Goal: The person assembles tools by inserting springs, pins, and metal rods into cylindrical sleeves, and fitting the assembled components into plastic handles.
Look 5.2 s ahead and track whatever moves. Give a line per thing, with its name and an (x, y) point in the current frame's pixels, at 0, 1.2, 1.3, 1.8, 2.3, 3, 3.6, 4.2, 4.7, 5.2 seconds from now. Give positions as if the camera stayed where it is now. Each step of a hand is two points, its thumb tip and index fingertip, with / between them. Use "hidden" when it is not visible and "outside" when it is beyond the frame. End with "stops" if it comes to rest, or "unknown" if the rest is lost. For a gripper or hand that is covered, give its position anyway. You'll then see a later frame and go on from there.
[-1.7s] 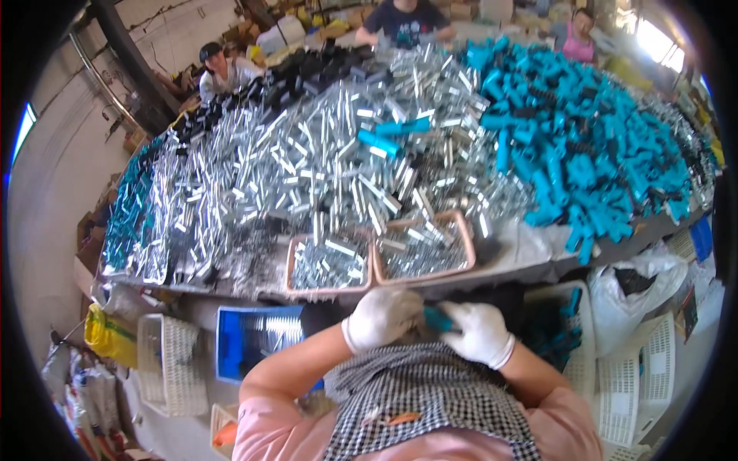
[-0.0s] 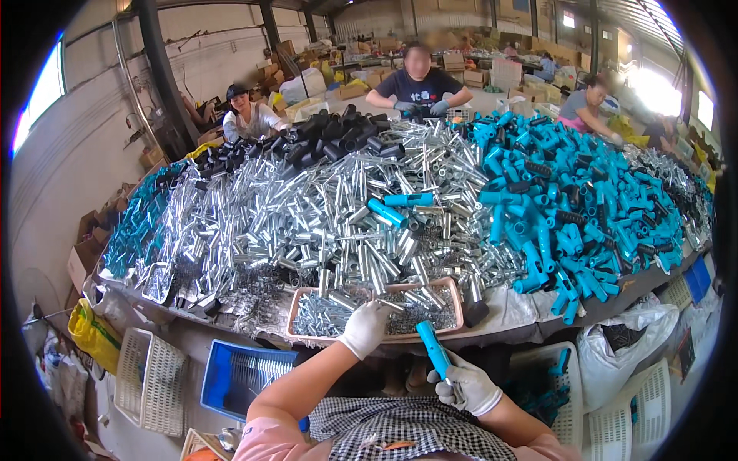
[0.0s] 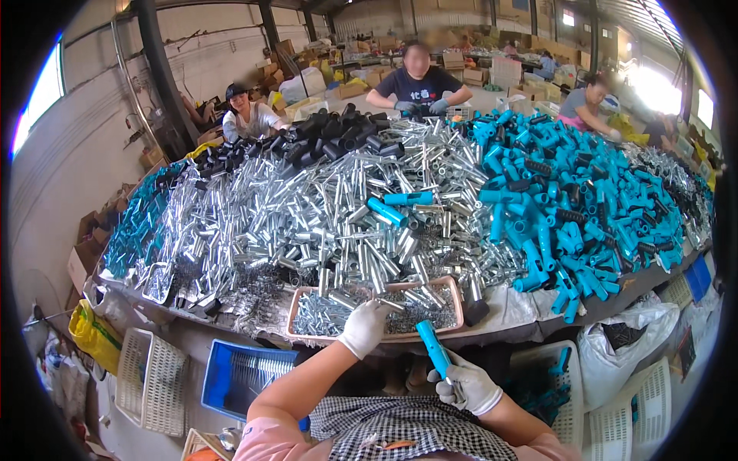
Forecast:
teal cylindrical sleeve with metal tube: (432, 349) (425, 387) (425, 386) (450, 360) (516, 354) (462, 355) (414, 370) (405, 390) (403, 387) (403, 393)
black plastic grip sleeve: (475, 312) (475, 312) (475, 312) (475, 312) (490, 306) (420, 285) (407, 344) (408, 365) stops
left hand: (380, 317)/(387, 311) (405, 393)/(408, 380) (406, 396)/(407, 381) (440, 361)/(438, 333) (486, 309)/(486, 291) (436, 302)/(421, 267) (400, 334)/(412, 322) (419, 349)/(420, 347) (414, 361)/(417, 357) (412, 380)/(421, 376)
right hand: (448, 368)/(434, 351) (429, 403)/(418, 379) (429, 406)/(421, 379) (457, 386)/(450, 357) (528, 369)/(510, 352) (486, 367)/(456, 355) (425, 375)/(406, 371) (403, 391)/(388, 393) (400, 396)/(392, 383) (453, 345)/(453, 327)

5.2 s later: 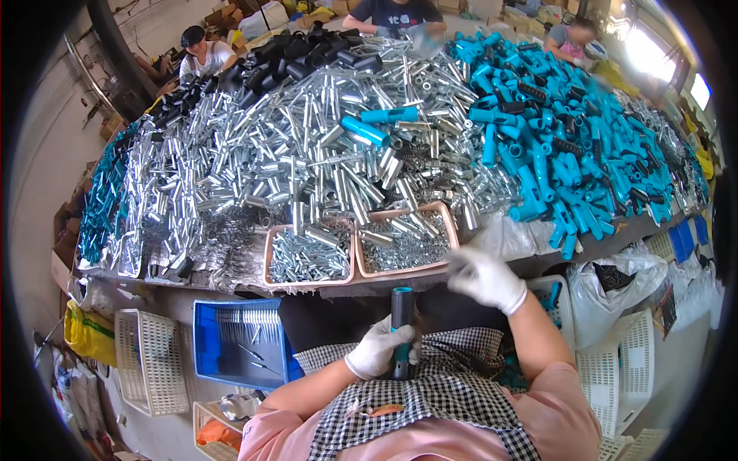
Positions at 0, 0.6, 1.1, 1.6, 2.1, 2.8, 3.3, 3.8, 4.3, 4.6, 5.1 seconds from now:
teal cylindrical sleeve with metal tube: (401, 342) (371, 320) (419, 329) (407, 328) (400, 333) (375, 326) (371, 328) (361, 327) (363, 327) (364, 343) (372, 352)
black plastic grip sleeve: (402, 311) (378, 313) (423, 329) (412, 324) (409, 328) (384, 321) (388, 327) (379, 323) (380, 324) (382, 340) (387, 349)
metal coil spring: hidden hidden hidden (432, 308) (431, 309) (410, 306) (411, 323) (404, 318) (404, 319) hidden hidden
teal and black pistol-grip handle: hidden hidden hidden hidden (542, 165) (447, 330) (456, 312) (447, 309) (444, 313) (441, 328) (432, 327)
left hand: (410, 328)/(418, 321) (390, 338)/(382, 318) (419, 338)/(413, 322) (423, 342)/(412, 325) (418, 343)/(406, 325) (392, 332)/(379, 318) (371, 334)/(372, 320) (364, 335)/(362, 318) (367, 339)/(364, 322) (380, 353)/(376, 335) (376, 372)/(383, 358)
right hand: (451, 283)/(448, 263) (482, 237)/(484, 228) (438, 335)/(439, 310) (536, 202)/(526, 188) (546, 180)/(543, 165) (458, 302)/(433, 310) (457, 324)/(438, 302) (449, 326)/(432, 302) (444, 332)/(427, 307) (444, 339)/(421, 323) (433, 346)/(411, 344)

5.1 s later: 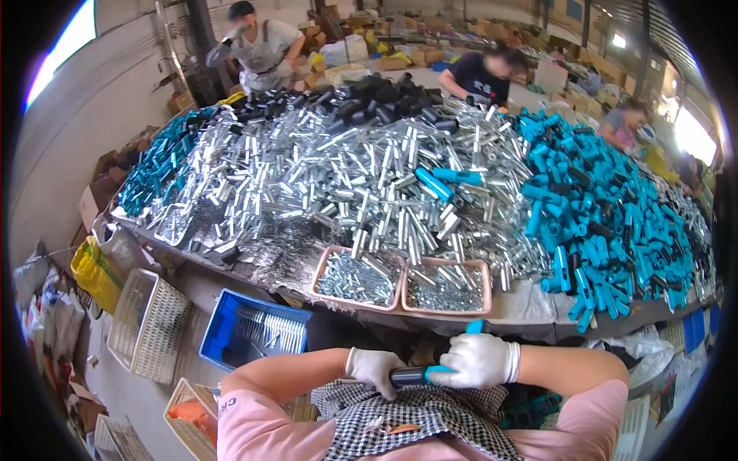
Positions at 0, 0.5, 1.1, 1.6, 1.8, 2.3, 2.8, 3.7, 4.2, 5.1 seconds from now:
teal cylindrical sleeve with metal tube: (394, 377) (391, 325) (393, 334) (410, 361) (409, 361) (397, 380) (390, 298) (412, 357) (428, 374) (426, 378)
black plastic grip sleeve: (408, 377) (408, 324) (405, 330) (427, 361) (426, 361) (413, 378) (401, 322) hidden hidden hidden
teal and black pistol-grip handle: (454, 366) (457, 329) (450, 315) (477, 350) (476, 352) (454, 365) (423, 360) hidden hidden hidden
short silver metal nozzle: hidden hidden hidden hidden hidden hidden (509, 276) (504, 282) (450, 371) (442, 371)
left hand: (390, 397)/(399, 388) (395, 337)/(395, 322) (409, 341)/(412, 327) (417, 369)/(416, 356) (411, 365)/(410, 353) (396, 395)/(399, 387) (370, 289)/(373, 270) (424, 357)/(425, 360) (443, 378)/(444, 370) (440, 389)/(436, 376)
right hand: (452, 381)/(434, 375) (471, 343)/(468, 309) (494, 321)/(485, 297) (510, 299)/(496, 285) (491, 317)/(478, 296) (458, 372)/(444, 360) (416, 376)/(420, 337) (505, 288)/(505, 285) (448, 378)/(443, 366) (448, 381)/(440, 373)

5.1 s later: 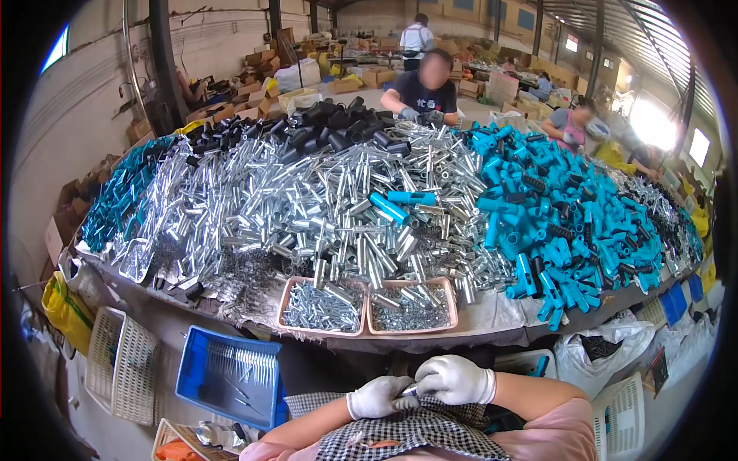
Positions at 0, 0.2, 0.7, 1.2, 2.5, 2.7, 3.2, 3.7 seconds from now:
short silver metal nozzle: (415, 387) (419, 384) (428, 378) (414, 388) (427, 382) stops
right hand: (424, 396)/(415, 389) (415, 388)/(426, 379) (422, 397)/(428, 382) (425, 395)/(417, 387) (419, 392)/(429, 377) stops

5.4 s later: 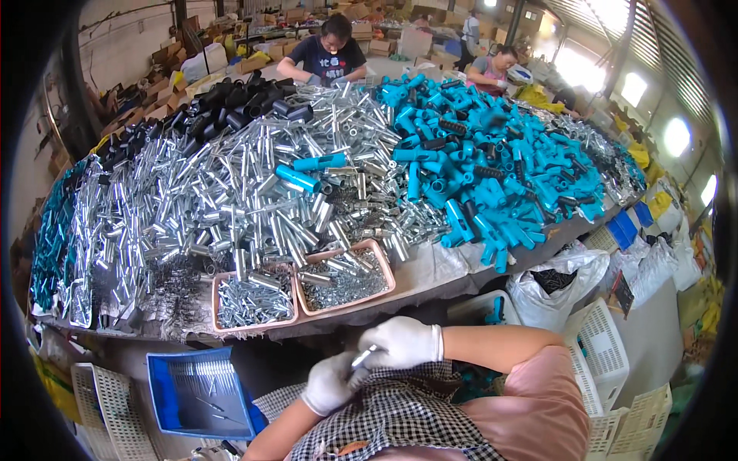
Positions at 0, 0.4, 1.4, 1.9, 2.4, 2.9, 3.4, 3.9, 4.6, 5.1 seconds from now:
teal cylindrical sleeve with metal tube: (353, 365) (312, 349) hidden hidden hidden hidden hidden hidden hidden hidden
short silver metal nozzle: (369, 352) (268, 348) hidden hidden hidden hidden hidden hidden hidden hidden
left hand: (367, 370)/(360, 359) (302, 343)/(308, 342) (364, 334)/(372, 333) (412, 278)/(417, 282) (371, 332)/(373, 332) (348, 370)/(349, 365) (348, 359)/(345, 355) (337, 372)/(340, 370) (335, 356)/(337, 352) (337, 344)/(343, 345)
right hand: (366, 364)/(369, 351) (381, 366)/(357, 341) (362, 341)/(360, 345) (315, 357)/(319, 352) (323, 366)/(325, 359) (314, 363)/(316, 355) (330, 342)/(330, 335) (318, 364)/(317, 356) (314, 351)/(313, 343) (328, 342)/(332, 349)

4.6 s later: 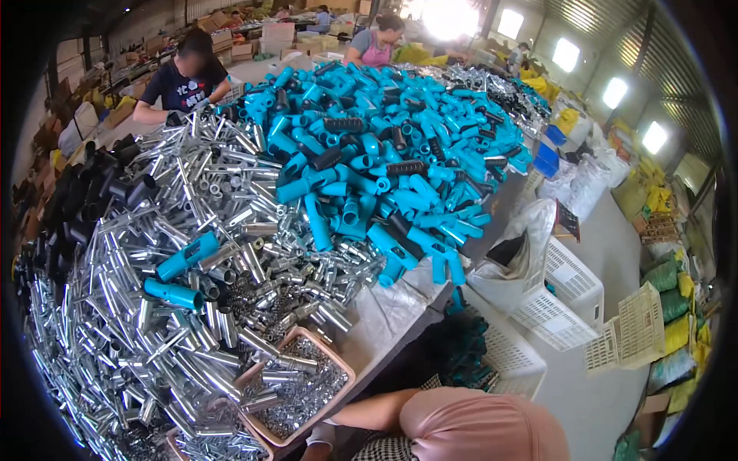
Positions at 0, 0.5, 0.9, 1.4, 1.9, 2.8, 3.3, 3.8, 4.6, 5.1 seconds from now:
teal cylindrical sleeve with metal tube: hidden hidden (329, 424) (344, 429) (418, 425) hidden hidden hidden hidden hidden
black plastic grip sleeve: hidden hidden (351, 424) (359, 422) (447, 417) hidden hidden hidden hidden hidden
teal and black pistol-grip handle: hidden hidden hidden (386, 408) (479, 416) (491, 337) (492, 321) hidden hidden hidden
left hand: (328, 415)/(328, 409) (325, 413)/(331, 409) (294, 411)/(305, 402) (304, 418)/(314, 419) (368, 448)/(394, 430) (343, 381)/(332, 366) (320, 379)/(318, 366) (342, 379)/(330, 368) (335, 381)/(328, 368) (336, 384)/(326, 372)
right hand: (305, 418)/(300, 409) (314, 410)/(323, 414) (372, 435)/(338, 430) (405, 423)/(386, 407) (471, 412)/(426, 420) (493, 343)/(496, 335) (465, 328)/(466, 322) (476, 315)/(480, 312) (451, 334)/(451, 329) (451, 334)/(451, 328)

